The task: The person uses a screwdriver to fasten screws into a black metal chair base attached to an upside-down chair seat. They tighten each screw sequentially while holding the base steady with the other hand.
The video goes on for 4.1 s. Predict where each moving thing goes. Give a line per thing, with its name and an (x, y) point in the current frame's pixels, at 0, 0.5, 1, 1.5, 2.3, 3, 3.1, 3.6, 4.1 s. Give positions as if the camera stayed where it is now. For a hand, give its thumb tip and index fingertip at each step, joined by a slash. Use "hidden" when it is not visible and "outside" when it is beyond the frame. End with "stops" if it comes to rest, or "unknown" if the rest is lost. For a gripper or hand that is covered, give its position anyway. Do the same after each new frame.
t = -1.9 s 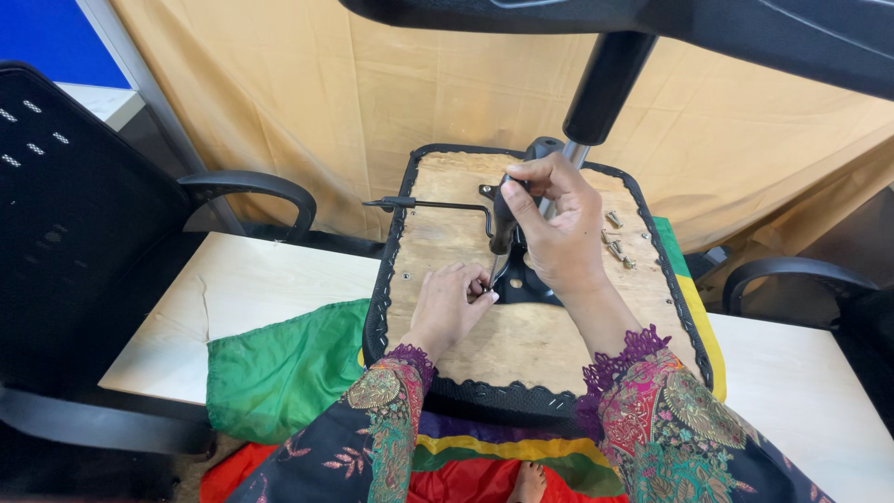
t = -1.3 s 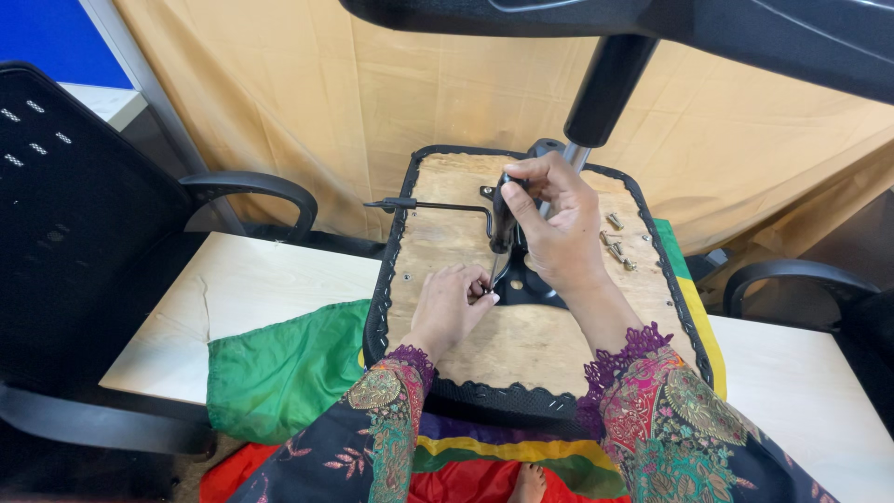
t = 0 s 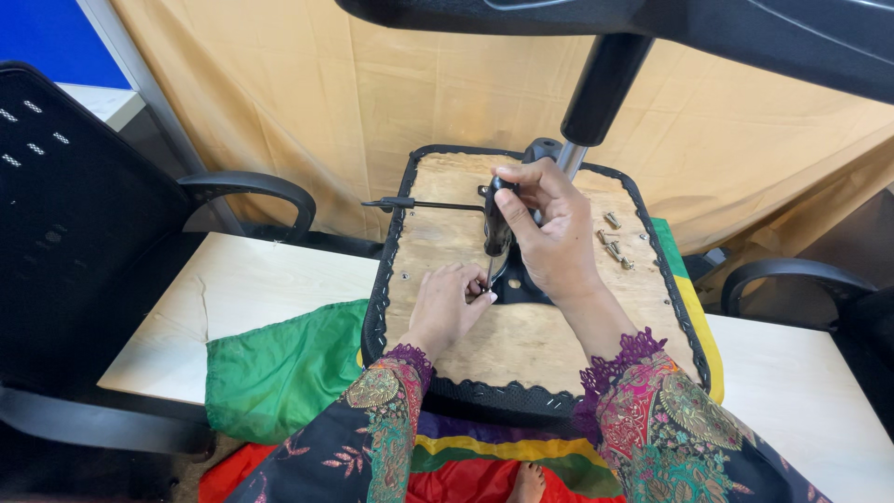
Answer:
black-handled screwdriver: (494, 235) (497, 235) (507, 238) (503, 236) (495, 239) (500, 239) (502, 239) (513, 233) (509, 230)
right hand: (499, 195)/(502, 182) (498, 194)/(507, 182) (500, 196)/(521, 187) (502, 191)/(515, 184) (490, 198)/(502, 188) (490, 196)/(511, 187) (491, 195)/(513, 187) (512, 187)/(534, 184) (523, 185)/(526, 178)

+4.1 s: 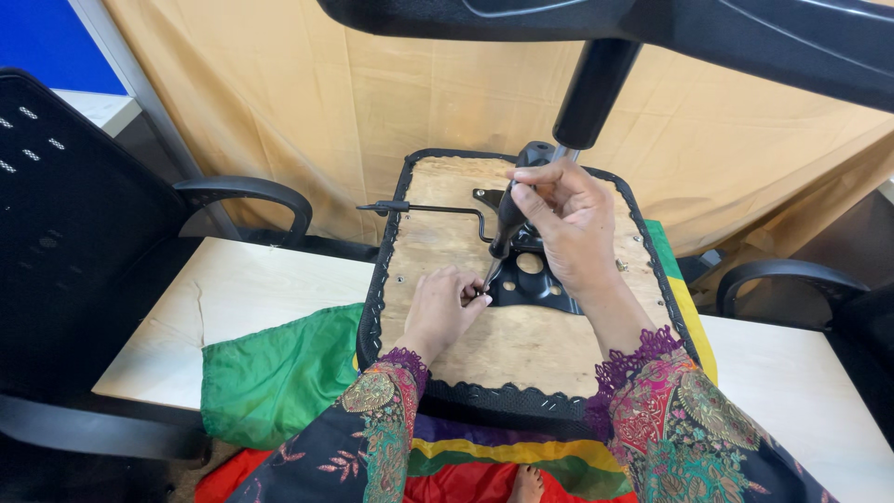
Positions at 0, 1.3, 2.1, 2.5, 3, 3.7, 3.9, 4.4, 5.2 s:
black-handled screwdriver: (504, 235) (493, 237) (502, 242) (503, 235) (496, 246) (492, 253) (496, 253) stops
right hand: (517, 190)/(520, 183) (501, 196)/(501, 185) (497, 198)/(515, 189) (523, 190)/(517, 182) (497, 211)/(507, 194) (493, 220)/(503, 209) (492, 217)/(512, 210) (509, 214)/(509, 200) (497, 217)/(519, 211)

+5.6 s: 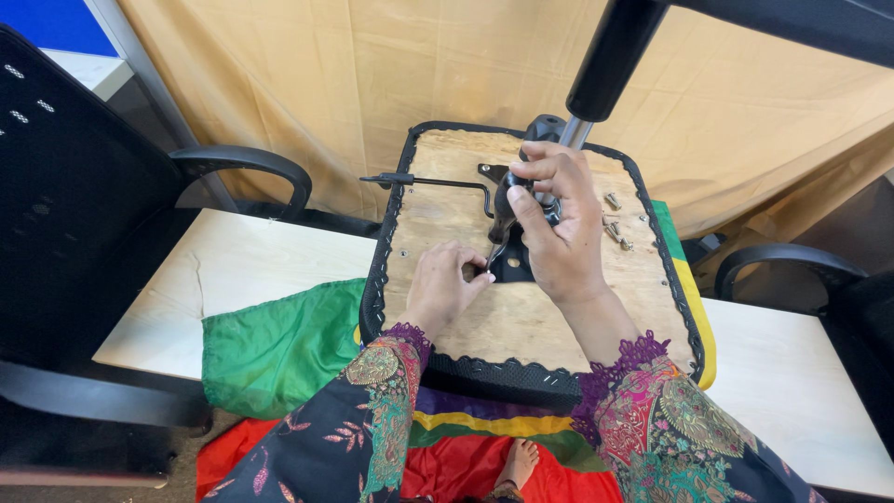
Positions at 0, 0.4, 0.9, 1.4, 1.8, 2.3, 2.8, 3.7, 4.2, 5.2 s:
black-handled screwdriver: (501, 224) (496, 235) (499, 231) (500, 225) (502, 230) (502, 231) (498, 225) (513, 226) (514, 222) (529, 223)
right hand: (510, 194)/(520, 178) (486, 204)/(512, 194) (492, 198)/(512, 186) (510, 196)/(513, 178) (496, 201)/(524, 190) (495, 202)/(518, 189) (498, 203)/(510, 178) (506, 192)/(535, 182) (516, 195)/(537, 170) (537, 198)/(576, 179)

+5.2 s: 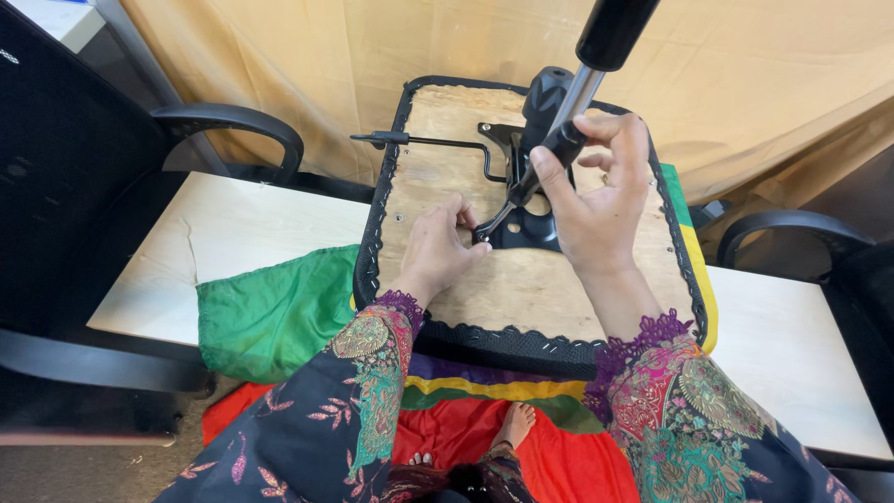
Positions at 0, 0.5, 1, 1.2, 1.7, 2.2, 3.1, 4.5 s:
black-handled screwdriver: (528, 182) (518, 189) (566, 189) (685, 169) (637, 215) (612, 222) stops
silver screw: (632, 204) (632, 204) (632, 204) (632, 204) (632, 204) (632, 204) (629, 190) (611, 229)
left hand: (487, 248)/(468, 223) (487, 247)/(467, 223) (486, 244)/(469, 221) (487, 246)/(468, 223) (488, 246)/(470, 226) (490, 245)/(471, 226) (495, 241)/(470, 227) (477, 226)/(477, 223)
right hand: (538, 154)/(581, 132) (499, 179)/(535, 141) (581, 159)/(629, 129) (720, 160)/(773, 148) (644, 223)/(687, 229) (625, 233)/(633, 243) (629, 207)/(630, 197) (615, 232)/(617, 217)

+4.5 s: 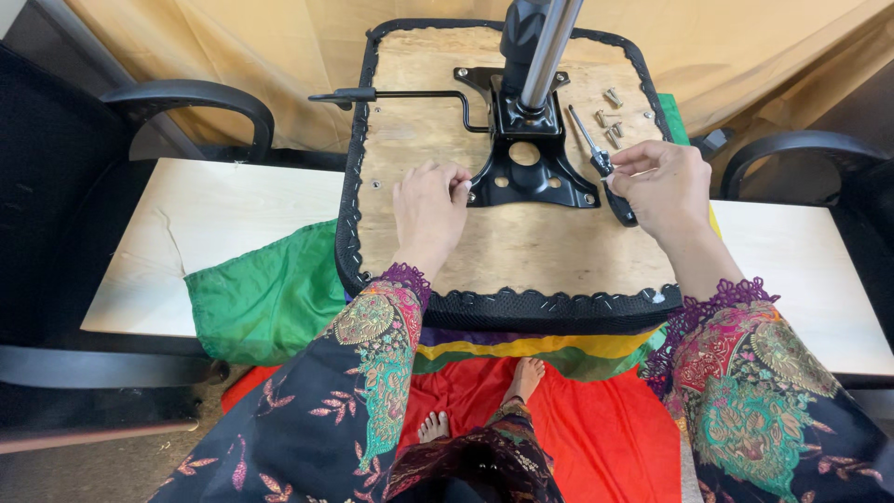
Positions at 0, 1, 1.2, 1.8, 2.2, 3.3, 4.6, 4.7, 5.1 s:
black-handled screwdriver: (605, 169) (605, 169) (605, 169) (606, 171) (646, 139) (698, 115) stops
silver screw: (609, 177) (591, 198) (591, 198) (588, 198) (589, 190) (596, 200) stops
left hand: (465, 186)/(466, 182) (462, 187)/(464, 185) (463, 188)/(465, 184) (504, 190)/(490, 169) (592, 209)/(589, 180) (603, 205)/(596, 199) (596, 205)/(592, 201) stops
right hand: (615, 181)/(616, 163) (601, 195)/(598, 182) (598, 194)/(597, 184) (608, 215)/(638, 193) (662, 162)/(680, 157) (721, 73)/(747, 77) (698, 69)/(766, 22) (692, 77)/(765, 34) (709, 74)/(765, 23)

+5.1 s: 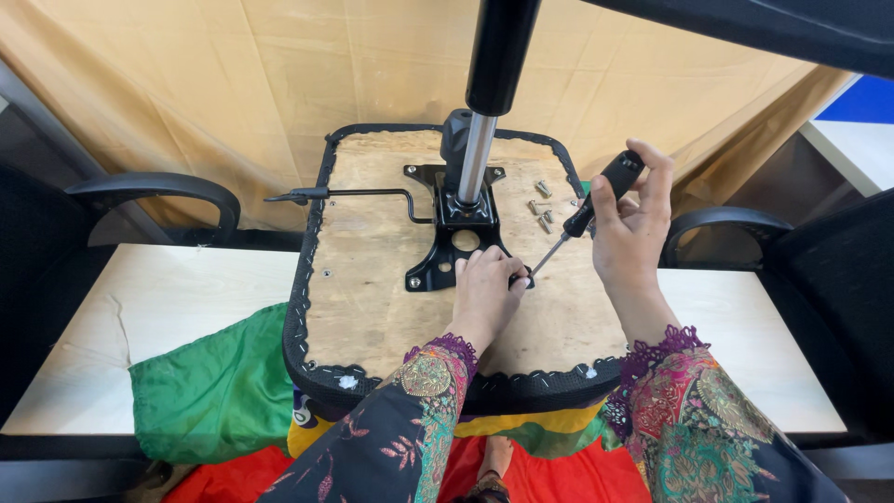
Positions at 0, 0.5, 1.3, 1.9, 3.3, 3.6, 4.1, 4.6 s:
left hand: (525, 282)/(523, 279) (527, 283)/(525, 279) (526, 282)/(526, 279) (529, 282)/(527, 279) (525, 284)/(523, 277) (525, 283)/(523, 277) (535, 297)/(517, 273) (537, 298)/(517, 272)
right hand: (596, 181)/(630, 145) (607, 180)/(636, 147) (596, 200)/(646, 168) (603, 209)/(664, 159) (599, 194)/(619, 154) (586, 181)/(626, 163) (609, 192)/(633, 170) (611, 167)/(624, 159)

